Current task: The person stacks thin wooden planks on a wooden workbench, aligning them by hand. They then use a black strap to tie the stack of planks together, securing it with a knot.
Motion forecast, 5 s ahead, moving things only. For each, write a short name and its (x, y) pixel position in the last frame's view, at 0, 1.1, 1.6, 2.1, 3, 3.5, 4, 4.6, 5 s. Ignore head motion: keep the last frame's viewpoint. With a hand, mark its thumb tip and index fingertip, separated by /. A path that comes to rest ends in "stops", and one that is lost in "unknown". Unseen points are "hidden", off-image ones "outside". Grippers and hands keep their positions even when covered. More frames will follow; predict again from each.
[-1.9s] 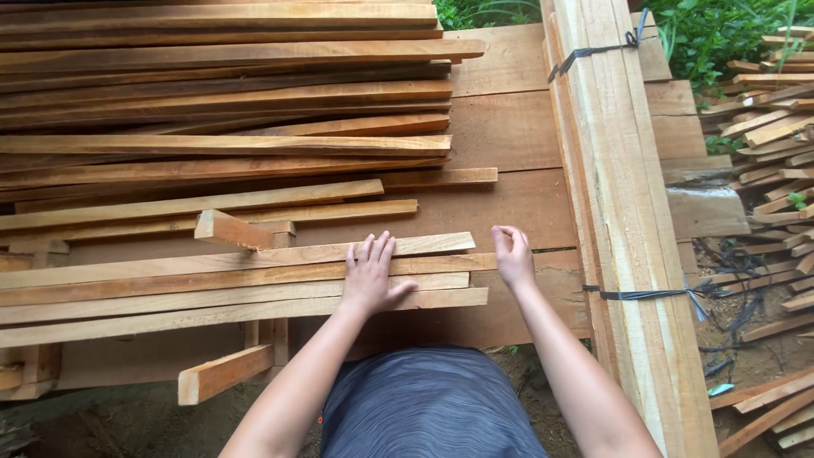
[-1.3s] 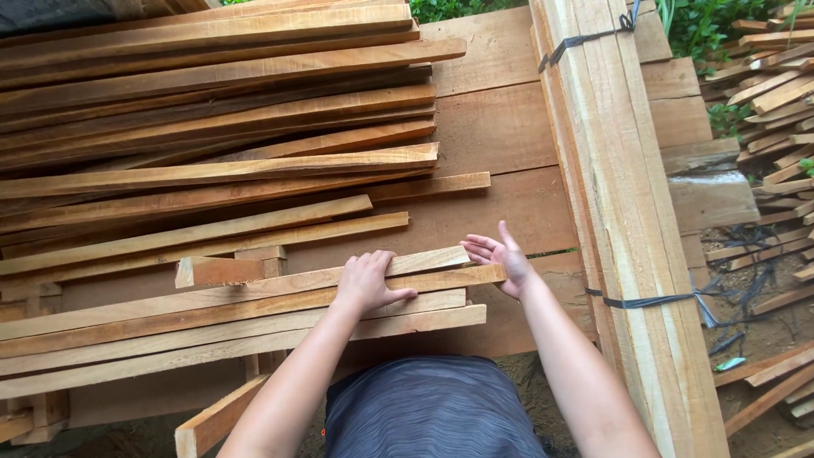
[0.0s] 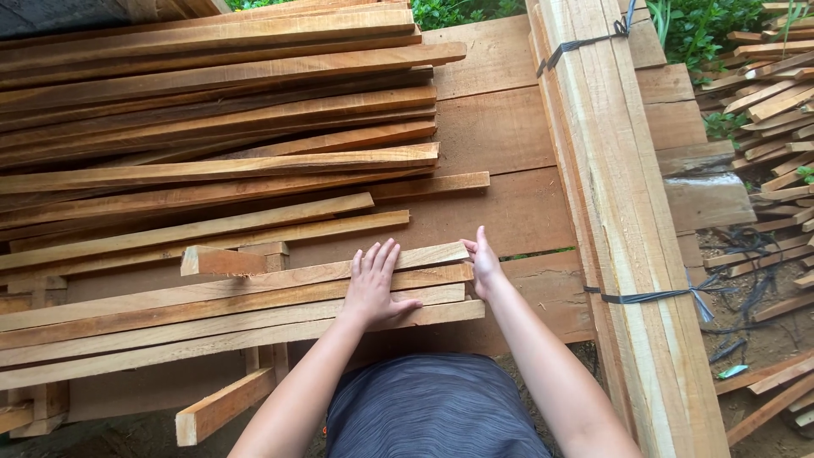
left hand: (421, 306)/(393, 244) (413, 338)/(410, 292) (416, 333)/(410, 293) (396, 336)/(399, 272) (398, 338)/(392, 270) (402, 337)/(391, 269) (400, 336)/(393, 268) stops
right hand: (485, 230)/(460, 241) (452, 335)/(468, 290) (435, 332)/(436, 288) (477, 325)/(482, 278) (470, 231)/(460, 250) (471, 230)/(467, 248) (530, 246)/(505, 256) (484, 247)/(458, 260) (476, 251)/(467, 259)

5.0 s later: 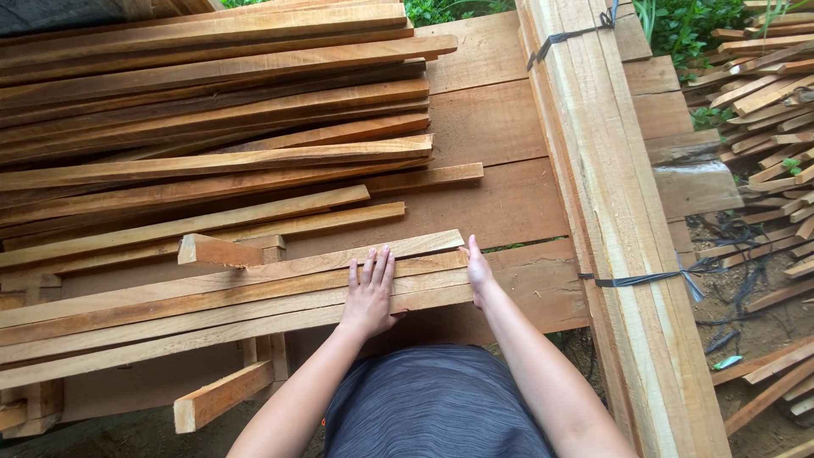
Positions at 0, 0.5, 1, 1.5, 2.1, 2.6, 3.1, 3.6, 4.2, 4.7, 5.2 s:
stack of thin wooden planks: (229, 304) (229, 304) (229, 311) (242, 301) (240, 302) (218, 309) (131, 320) (124, 317) (103, 320) (102, 321) (119, 316)
left hand: (404, 318)/(389, 255) (405, 318)/(389, 253) (408, 321)/(392, 254) (413, 316)/(393, 253) (411, 316)/(394, 251) (392, 298)/(380, 254) (208, 342)/(168, 287) (190, 350)/(166, 299) (110, 362)/(83, 307) (100, 364)/(84, 303) (103, 353)/(96, 313)
right hand: (471, 237)/(462, 247) (467, 236)/(448, 244) (465, 220)/(445, 238) (457, 220)/(437, 232) (471, 246)/(447, 256) (462, 248)/(475, 239) (257, 317)/(284, 274) (251, 314)/(284, 275) (112, 360)/(117, 297) (111, 360)/(125, 289) (153, 341)/(117, 304)

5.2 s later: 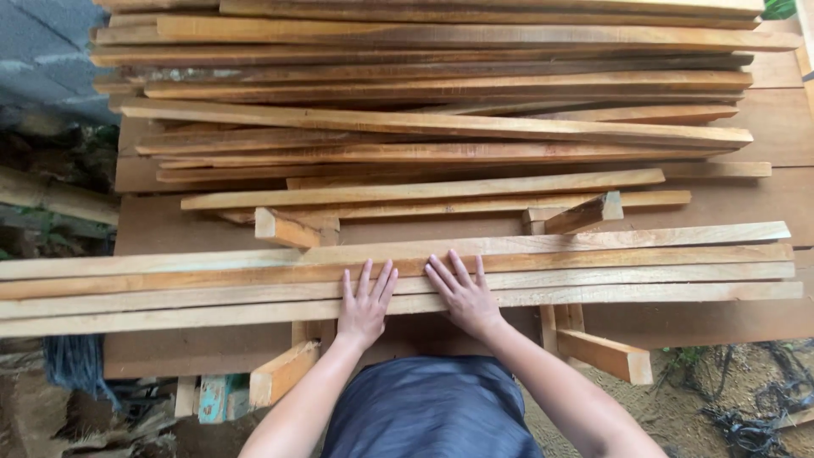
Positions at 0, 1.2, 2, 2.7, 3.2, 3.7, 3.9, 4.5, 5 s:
stack of thin wooden planks: (413, 276) (406, 290) (358, 294) (269, 298) (259, 303) (254, 308) (254, 305) (318, 296) (411, 289)
left hand: (380, 313)/(394, 270) (387, 297)/(394, 301) (302, 405)/(306, 395) (196, 341)/(229, 312) (197, 334)/(218, 315) (190, 336)/(215, 316) (190, 334)/(216, 314) (240, 309)/(241, 297) (439, 331)/(426, 264)
right hand: (446, 306)/(428, 263) (419, 293)/(426, 254) (322, 312)/(307, 288) (196, 274)/(253, 259) (173, 284)/(221, 272) (165, 290)/(212, 281) (171, 289)/(217, 281) (331, 337)/(324, 289) (441, 302)/(444, 278)

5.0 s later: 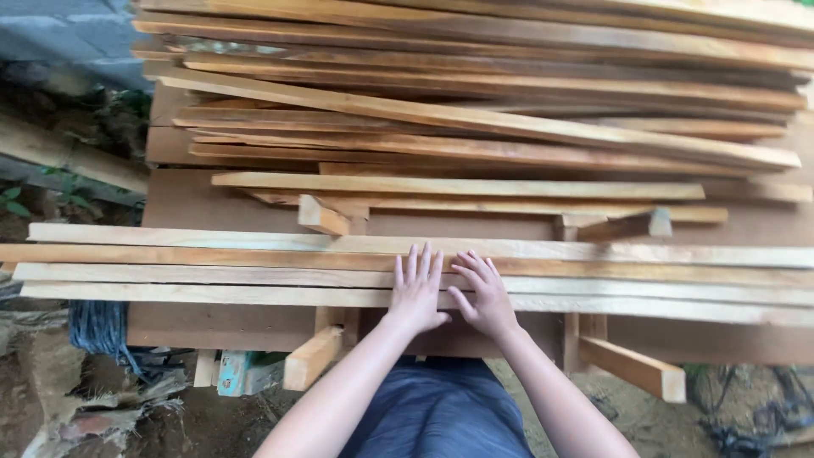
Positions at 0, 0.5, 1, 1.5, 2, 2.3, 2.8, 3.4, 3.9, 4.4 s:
stack of thin wooden planks: (420, 276) (445, 269) (443, 271) (440, 272) (433, 270) (435, 269) (435, 267) (437, 269) (432, 278) (431, 280)
left hand: (446, 320)/(437, 250) (450, 313)/(462, 247) (451, 313)/(465, 247) (452, 313)/(466, 247) (452, 313)/(466, 246) (452, 313)/(466, 247) (451, 311)/(465, 244) (437, 307)/(453, 257) (445, 313)/(454, 267) (436, 308)/(451, 272)
right hand: (451, 290)/(455, 266) (549, 308)/(525, 296) (560, 306)/(537, 291) (533, 304)/(516, 291) (521, 303)/(507, 292) (514, 305)/(495, 293) (510, 302)/(489, 292) (474, 261)/(477, 247) (431, 248)/(454, 247) (437, 269)/(452, 248)

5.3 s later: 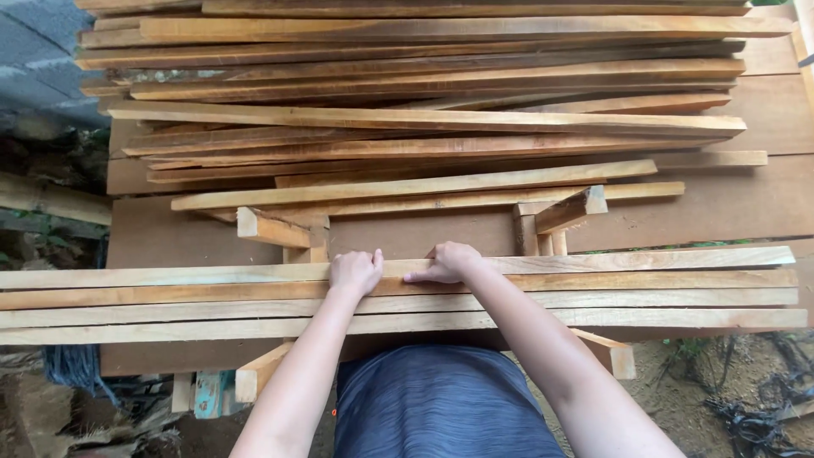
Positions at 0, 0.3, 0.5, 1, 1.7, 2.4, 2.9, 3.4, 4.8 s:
left hand: (378, 250)/(369, 277) (382, 254)/(373, 277) (397, 260)/(393, 272) (387, 271)/(389, 263) (386, 270)/(390, 263) (385, 270)/(390, 261) (386, 269)/(392, 260) (387, 269)/(393, 261) (324, 324)/(344, 346)
right hand: (405, 284)/(432, 262) (406, 280)/(432, 262) (414, 250)/(434, 258) (420, 262)/(436, 264) (414, 266)/(430, 266) (408, 262)/(422, 263) (395, 262)/(400, 268) (405, 264)/(421, 267) (498, 317)/(484, 344)

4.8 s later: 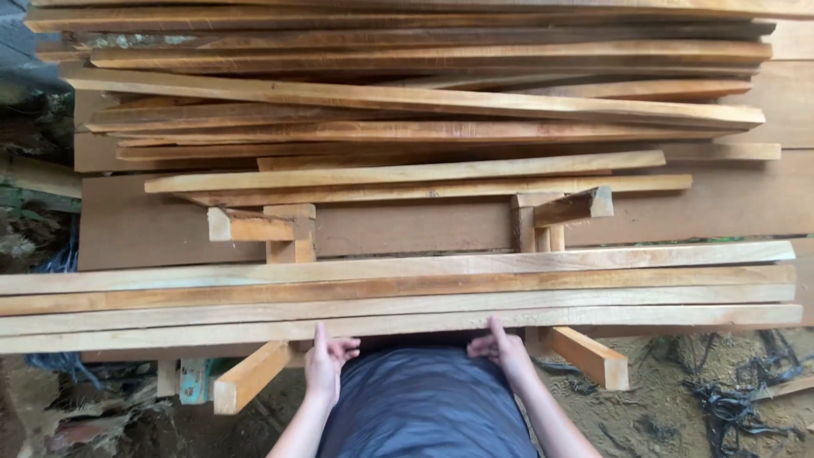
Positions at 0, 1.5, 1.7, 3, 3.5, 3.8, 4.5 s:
stack of thin wooden planks: (407, 295) (351, 295) (319, 292) (227, 295) (221, 298) (229, 290) (395, 278)
left hand: (316, 331)/(336, 352) (304, 363)/(304, 326) (128, 358)/(125, 332) (158, 314)/(192, 305) (159, 311)/(189, 307) (165, 291)/(127, 332) (414, 325)/(399, 254)
right hand: (493, 326)/(478, 351) (301, 310)/(302, 300) (215, 318)/(212, 291) (148, 287)/(203, 260) (133, 291)/(191, 267) (168, 294)/(175, 251) (498, 303)/(482, 300)

